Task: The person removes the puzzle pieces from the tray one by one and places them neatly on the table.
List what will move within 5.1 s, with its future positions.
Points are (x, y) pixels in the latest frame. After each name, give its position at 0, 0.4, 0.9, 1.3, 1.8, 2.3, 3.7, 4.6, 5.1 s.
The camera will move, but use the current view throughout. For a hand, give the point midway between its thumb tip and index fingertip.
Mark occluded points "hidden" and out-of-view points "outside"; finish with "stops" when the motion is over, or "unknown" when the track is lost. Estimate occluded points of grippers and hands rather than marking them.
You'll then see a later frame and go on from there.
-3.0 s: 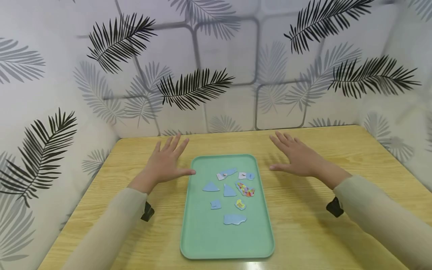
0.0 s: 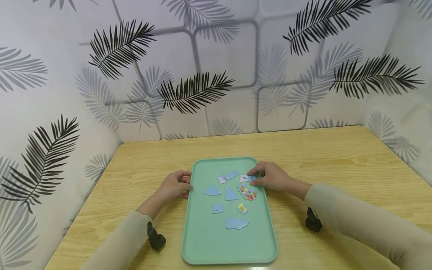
small white and blue rectangular puzzle piece: (248, 178) (248, 178) (249, 177) (250, 171) (259, 158) (268, 149) (272, 141) stops
right hand: (248, 176) (248, 176) (248, 175) (250, 169) (258, 157) (267, 149) (270, 140) stops

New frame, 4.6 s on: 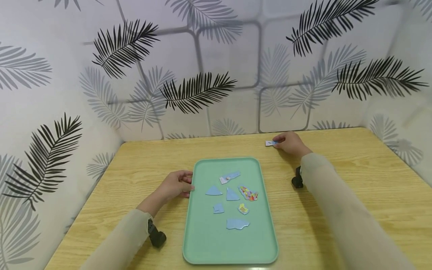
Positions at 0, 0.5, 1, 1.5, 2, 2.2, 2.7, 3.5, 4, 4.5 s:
right hand: (270, 142) (270, 142) (270, 142) (272, 142) (271, 143) (268, 145) (262, 151) (242, 162) (234, 167) (231, 170)

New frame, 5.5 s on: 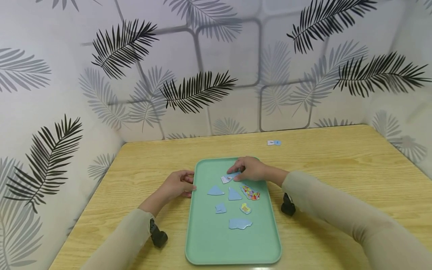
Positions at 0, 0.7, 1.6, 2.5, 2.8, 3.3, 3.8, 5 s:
long white and blue puzzle piece: (232, 177) (232, 177) (233, 173) (251, 157) (260, 152) (272, 150) (277, 148) (277, 149)
right hand: (231, 173) (231, 174) (233, 170) (250, 156) (258, 152) (269, 149) (274, 148) (273, 147)

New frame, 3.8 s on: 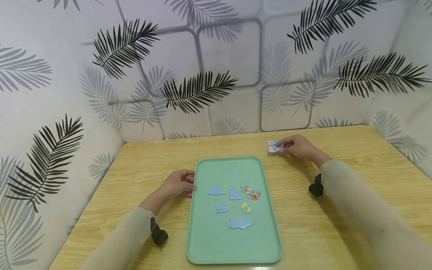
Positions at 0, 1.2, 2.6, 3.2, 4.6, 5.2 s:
right hand: (274, 148) (274, 147) (274, 147) (274, 147) (268, 155) (260, 163)

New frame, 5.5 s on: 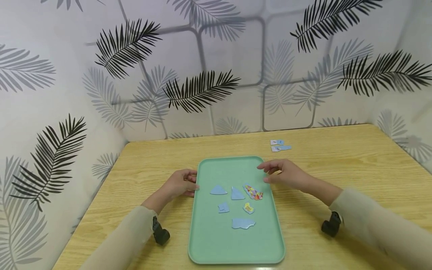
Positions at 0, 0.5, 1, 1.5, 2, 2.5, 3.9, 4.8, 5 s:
multicolored patterned puzzle piece: (254, 193) (254, 193) (254, 193) (253, 192) (253, 193) (253, 194) (261, 182) (274, 168) (279, 164)
right hand: (258, 171) (253, 182) (250, 186) (250, 187) (249, 188) (250, 188) (257, 178) (272, 166) (276, 161)

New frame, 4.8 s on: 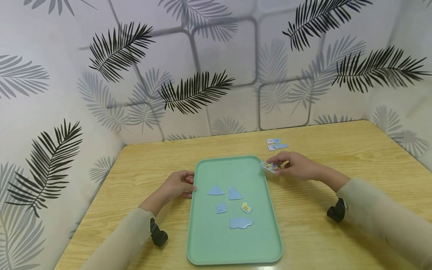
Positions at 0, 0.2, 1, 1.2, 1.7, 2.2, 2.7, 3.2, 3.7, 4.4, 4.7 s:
multicolored patterned puzzle piece: (271, 167) (276, 162) (283, 156) (283, 156) stops
right hand: (268, 164) (272, 160) (280, 154) (279, 154) (277, 154) stops

